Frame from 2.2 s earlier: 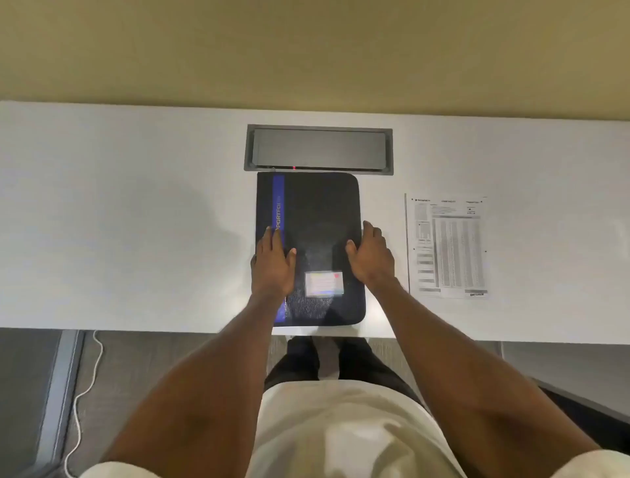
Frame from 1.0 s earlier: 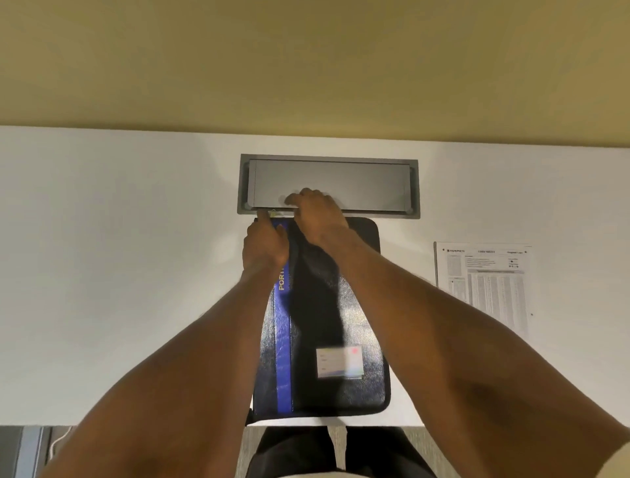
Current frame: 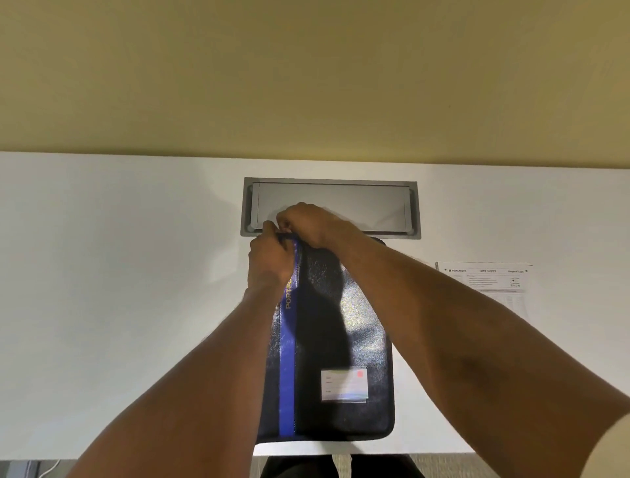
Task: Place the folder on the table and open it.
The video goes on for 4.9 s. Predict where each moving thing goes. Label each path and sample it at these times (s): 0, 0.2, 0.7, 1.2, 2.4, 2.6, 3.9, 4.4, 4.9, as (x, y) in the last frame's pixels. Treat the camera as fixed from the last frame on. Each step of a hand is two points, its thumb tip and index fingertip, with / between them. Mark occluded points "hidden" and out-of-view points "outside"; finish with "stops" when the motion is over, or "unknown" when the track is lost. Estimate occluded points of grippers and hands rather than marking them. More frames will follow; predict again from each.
black zip portfolio folder with blue stripe: (325, 333) (324, 330) (322, 314) (321, 312) (323, 311) (324, 312) (327, 310) (326, 311) (292, 328)
left hand: (283, 240)/(279, 236) (284, 232)/(279, 232) (284, 217)/(277, 217) (282, 216)/(275, 217) (357, 422)/(362, 361) (359, 422)/(363, 363) (365, 424)/(363, 369) (353, 448)/(350, 394) outside/(194, 436)
right hand: (298, 234)/(294, 236) (296, 232)/(300, 234) (370, 216)/(366, 220) (400, 257)/(394, 260) (399, 310)/(390, 308) (401, 338)/(392, 338) (281, 434)/(276, 432) (329, 432)/(331, 425) (332, 376)/(338, 330)

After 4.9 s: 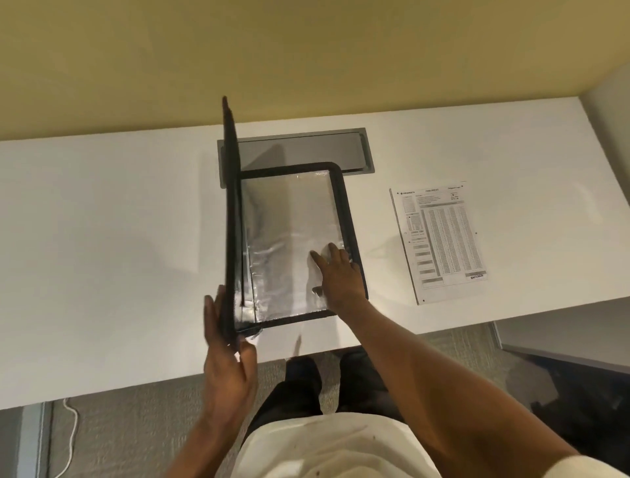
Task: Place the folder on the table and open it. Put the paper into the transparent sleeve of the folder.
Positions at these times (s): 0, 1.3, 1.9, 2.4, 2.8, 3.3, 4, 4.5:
black zip portfolio folder with blue stripe: (276, 246) (238, 253) stops
printed white paper sheets: (439, 241) (439, 241) (439, 241) (439, 241) (437, 236) (437, 240) (446, 227) (452, 173)
left hand: (242, 339)/(206, 298) (265, 283)/(247, 257) (284, 278)/(261, 247) (396, 254)/(378, 229) (431, 250)/(410, 228) (421, 234)/(405, 234) (410, 219)/(417, 209) (452, 167)/(441, 150)
right hand: (316, 287)/(315, 249) (313, 286)/(312, 249) (326, 271)/(334, 239) (429, 236)/(446, 218) (473, 238)/(487, 226) (477, 236)/(485, 233) (484, 202)/(484, 206) (490, 173)/(479, 167)

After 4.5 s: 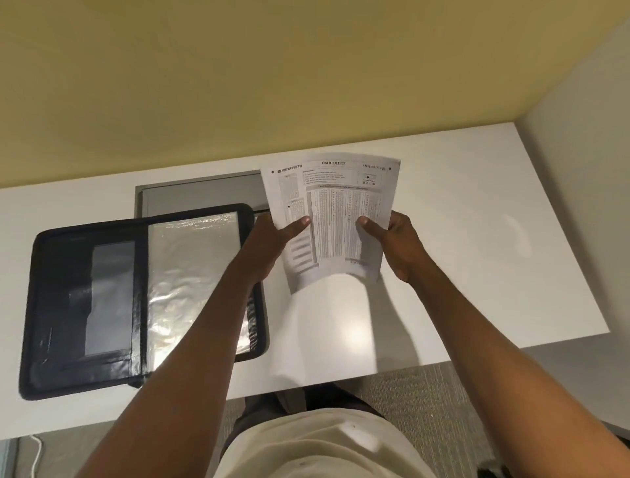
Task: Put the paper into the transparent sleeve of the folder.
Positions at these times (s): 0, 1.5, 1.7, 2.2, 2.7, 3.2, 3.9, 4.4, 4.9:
black zip portfolio folder with blue stripe: (141, 299) (141, 299) (141, 299) (150, 298) (162, 315) (166, 320) (165, 320) stops
printed white paper sheets: (333, 219) (284, 246) (257, 249) (239, 251) (244, 248) (242, 242) (245, 233) (230, 196) (212, 175)
left hand: (309, 220)/(307, 200) (261, 262)/(264, 253) (206, 253)/(209, 246) (158, 255)/(146, 212) (170, 267)/(158, 228) (170, 251)/(173, 243) (178, 249)/(179, 244) (179, 239)/(185, 241) (183, 247)/(183, 242)
right hand: (362, 221)/(358, 213) (315, 249)/(310, 240) (285, 248)/(283, 239) (259, 250)/(259, 247) (262, 250)/(262, 247) (258, 244)/(260, 242) (261, 235)/(262, 233) (248, 199)/(252, 195) (232, 177)/(234, 176)

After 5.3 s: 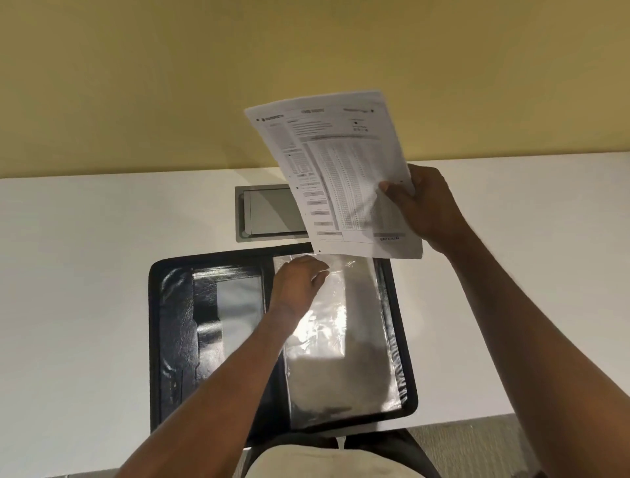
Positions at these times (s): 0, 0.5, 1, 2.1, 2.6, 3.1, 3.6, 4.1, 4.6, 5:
printed white paper sheets: (343, 179) (307, 202) (298, 195) (305, 209) (311, 236) (316, 251) (317, 255) (320, 280) (329, 304) (330, 305)
left hand: (323, 270)/(324, 265) (325, 269)/(328, 265) (356, 268)/(355, 266) (365, 254)/(368, 259) (363, 265)/(371, 257) (358, 267)/(364, 255) (362, 264)/(366, 257) (364, 264)/(367, 257) (363, 256)/(365, 249) (292, 248)/(293, 232)
right hand: (383, 182)/(390, 197) (342, 194)/(348, 203) (330, 194)/(326, 189) (329, 210)/(330, 203) (340, 233)/(338, 226) (360, 236)/(358, 233) (361, 225)/(360, 222) (358, 225)/(360, 221) (369, 240)/(369, 238) (357, 256)/(354, 232)

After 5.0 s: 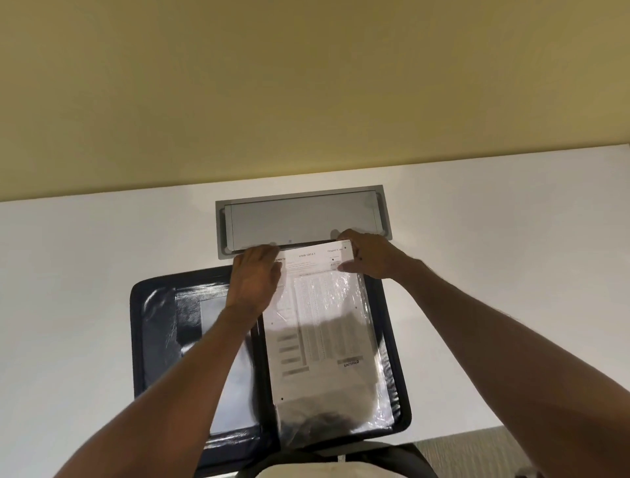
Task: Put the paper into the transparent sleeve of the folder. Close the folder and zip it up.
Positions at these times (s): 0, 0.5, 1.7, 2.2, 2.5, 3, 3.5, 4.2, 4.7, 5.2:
black zip portfolio folder with blue stripe: (264, 355) (263, 356) (262, 355) (263, 355) (264, 355) (268, 353) (269, 358) (282, 357) (284, 367) (289, 373)
printed white paper sheets: (318, 320) (320, 335) (321, 351) (323, 358) (325, 357) (328, 355) (328, 355) (339, 346) (345, 357) (351, 363)
left hand: (275, 263)/(276, 246) (281, 279)/(281, 262) (288, 272)/(290, 270) (292, 274)/(288, 274) (294, 270)/(288, 270) (256, 257)/(257, 248) (186, 295)/(172, 273) (178, 302)/(147, 291) (149, 283)/(126, 290) (159, 265)/(159, 267)
right hand: (343, 269)/(340, 244) (346, 283)/(345, 256) (353, 268)/(354, 265) (355, 267)/(353, 263) (359, 259)/(358, 262) (357, 276)/(359, 259) (352, 351)/(377, 322) (378, 350)/(401, 324) (359, 396)/(358, 369) (359, 401)/(360, 372)

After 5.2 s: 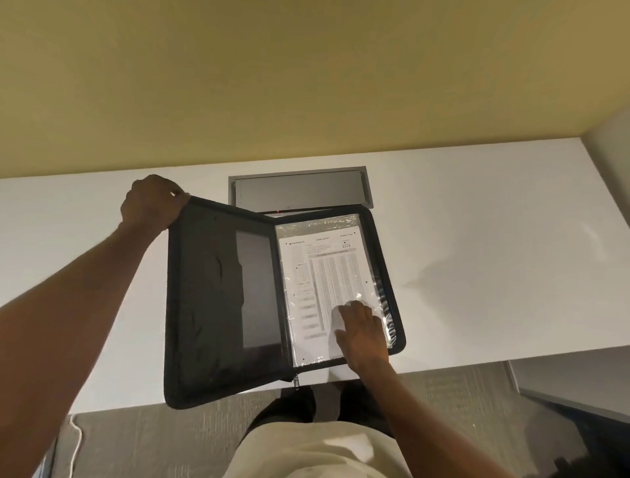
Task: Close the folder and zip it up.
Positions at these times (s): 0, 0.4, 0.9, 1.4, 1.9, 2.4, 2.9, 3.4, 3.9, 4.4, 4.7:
black zip portfolio folder with blue stripe: (281, 296) (296, 285) (338, 275) (344, 282) stops
left hand: (184, 197)/(184, 201) (246, 173)/(246, 175) (328, 154)/(317, 172) (355, 279)/(351, 234) (357, 301)/(354, 265) (307, 350)/(310, 330) (291, 387)/(289, 380) (292, 384)/(289, 386) (285, 377)/(282, 381) (379, 367)/(371, 310) (381, 365)/(371, 309)
right hand: (340, 330)/(342, 307) (282, 286)/(287, 270) (335, 282)/(336, 254) (391, 284)/(393, 262) (387, 301)/(392, 271) (341, 333)/(340, 328) (297, 385)/(307, 383) (302, 376)/(309, 382) (370, 368)/(372, 376) (386, 366)/(387, 373) (393, 365)/(393, 368)

